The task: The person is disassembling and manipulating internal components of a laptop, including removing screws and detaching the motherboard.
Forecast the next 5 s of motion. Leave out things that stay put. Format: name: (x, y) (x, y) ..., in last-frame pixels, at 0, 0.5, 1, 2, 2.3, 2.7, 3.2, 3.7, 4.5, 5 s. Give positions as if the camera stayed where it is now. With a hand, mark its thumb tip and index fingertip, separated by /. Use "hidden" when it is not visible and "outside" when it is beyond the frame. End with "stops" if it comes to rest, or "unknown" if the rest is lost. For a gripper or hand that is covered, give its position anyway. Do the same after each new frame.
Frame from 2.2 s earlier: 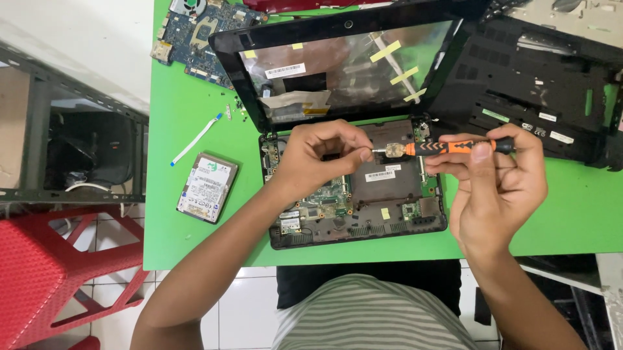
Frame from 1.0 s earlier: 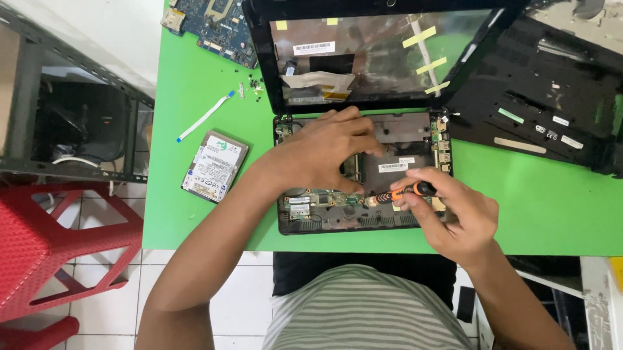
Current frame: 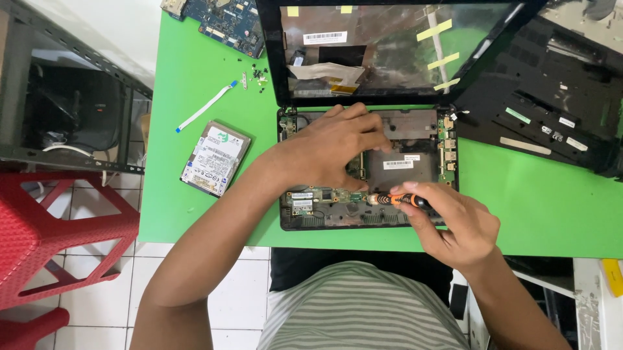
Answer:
orange and black screwdriver: (397, 199) (399, 198) (395, 202) (395, 200) (398, 197) (400, 195) (441, 182) (480, 162) (481, 162) (501, 182)
left hand: (364, 190)/(380, 153) (363, 191)/(382, 152) (363, 191)/(382, 152) (362, 192)/(379, 154) (362, 192)/(377, 156) (361, 192)/(376, 155) (379, 182)/(390, 171) (401, 193)/(410, 178) (403, 186)/(406, 177) (412, 178)/(411, 173)
right hand: (403, 200)/(409, 182) (408, 199)/(414, 180) (401, 205)/(407, 193) (399, 201)/(408, 186) (403, 195)/(408, 179) (411, 195)/(413, 181) (469, 176)/(474, 158) (529, 153)/(528, 132) (529, 153)/(531, 132) (554, 188)/(565, 173)

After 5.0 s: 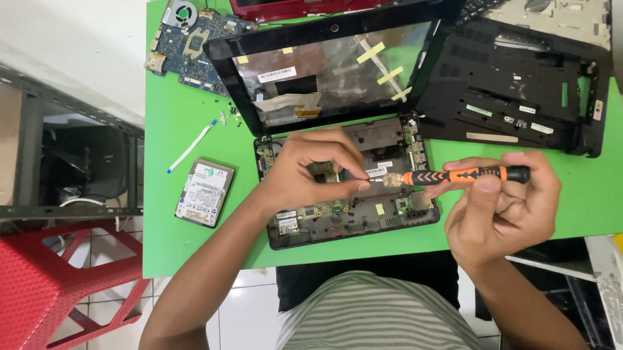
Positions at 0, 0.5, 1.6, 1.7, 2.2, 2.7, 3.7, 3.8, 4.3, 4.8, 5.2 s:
orange and black screwdriver: (450, 177) (439, 157) (371, 164) (369, 155) (345, 145) (341, 147) (319, 151) (312, 156) (319, 148) (314, 149) (313, 151)
left hand: (369, 186)/(366, 181) (366, 171)/(362, 165) (318, 192)/(318, 165) (320, 193)/(320, 157) (319, 191)/(317, 164) (318, 194)/(318, 170) stops
right hand: (492, 177)/(503, 161) (478, 148)/(484, 145) (388, 154)/(393, 144) (385, 145)/(394, 133) (352, 136)/(357, 121) (346, 140)/(350, 124) (315, 157)/(309, 128) (311, 157)/(298, 135) (318, 144)/(306, 124) (310, 152)/(301, 131) (314, 148)/(298, 135)

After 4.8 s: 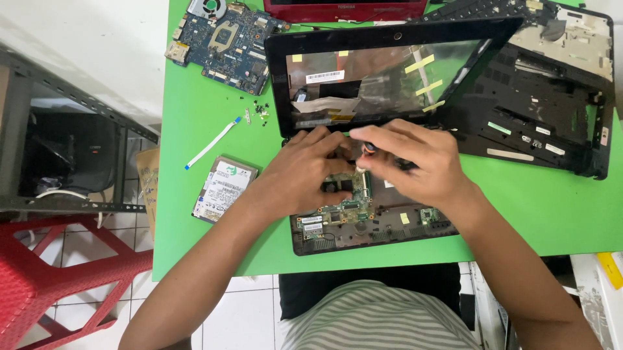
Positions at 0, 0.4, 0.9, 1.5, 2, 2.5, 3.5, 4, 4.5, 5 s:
orange and black screwdriver: (367, 154) (372, 156) (376, 156) (387, 157) (390, 156) (397, 161) (390, 175) (370, 171) (374, 166) (380, 163)
right hand: (362, 157)/(357, 135) (373, 153)/(358, 138) (376, 149)/(373, 134) (392, 145)/(399, 137) (397, 147)/(403, 140) (407, 151)/(415, 144) (402, 174)/(415, 181) (379, 172)/(370, 165) (378, 168)/(378, 158) (385, 164)/(388, 156)

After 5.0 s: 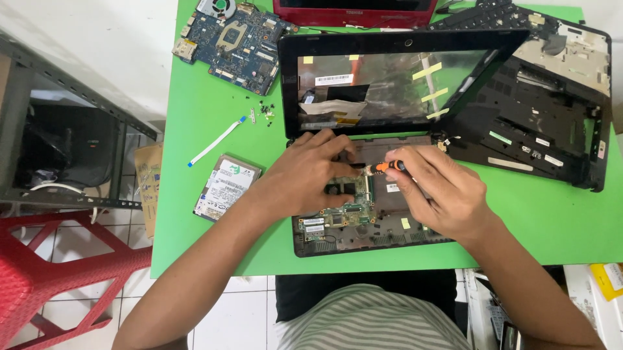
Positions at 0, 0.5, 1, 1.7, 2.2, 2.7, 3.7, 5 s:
orange and black screwdriver: (385, 166) (385, 168) (379, 165) (399, 174) (409, 176) (407, 168) (401, 168) (410, 164)
right hand: (390, 168)/(393, 160) (391, 169)/(393, 160) (378, 156)/(380, 147) (409, 169)/(419, 165) (411, 182)/(417, 168) (420, 173)/(427, 158) (418, 168)/(424, 161) (424, 164)/(436, 144)

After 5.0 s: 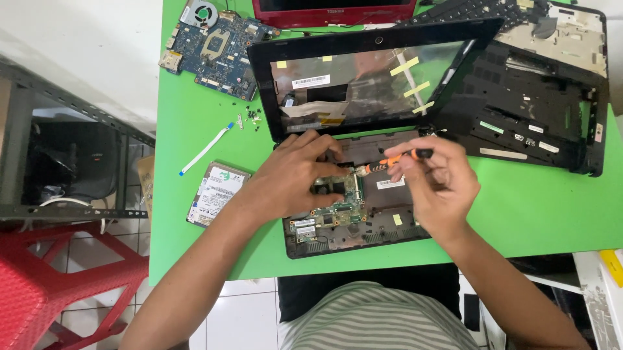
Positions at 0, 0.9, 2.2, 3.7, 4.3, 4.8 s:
orange and black screwdriver: (392, 161) (408, 160) (435, 158) (427, 153) (428, 154) (423, 153)
left hand: (341, 198)/(341, 178) (352, 174)/(348, 171) (368, 163)/(362, 141) (377, 164)/(381, 151) (378, 165)/(384, 155) (383, 168)/(391, 153)
right hand: (406, 161)/(416, 140) (430, 144)/(435, 132) (479, 159)/(479, 152) (460, 143)/(453, 143) (460, 142)/(455, 140) (457, 143)/(449, 140)

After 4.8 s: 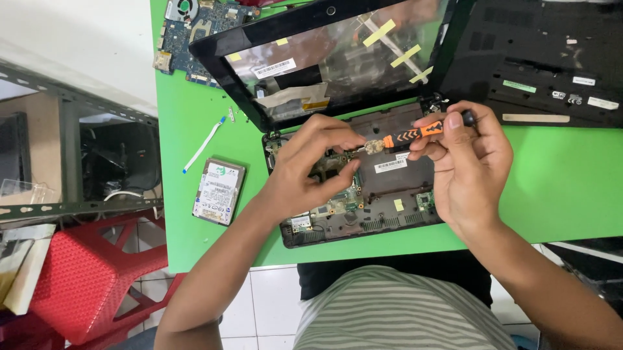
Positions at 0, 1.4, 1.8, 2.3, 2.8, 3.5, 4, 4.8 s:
left hand: (359, 158)/(363, 142) (349, 158)/(347, 154) (228, 151)/(227, 155) (226, 110)/(232, 110) (234, 105)/(237, 108) (228, 126)/(228, 118) (235, 117)/(236, 111) (230, 119)/(231, 117)

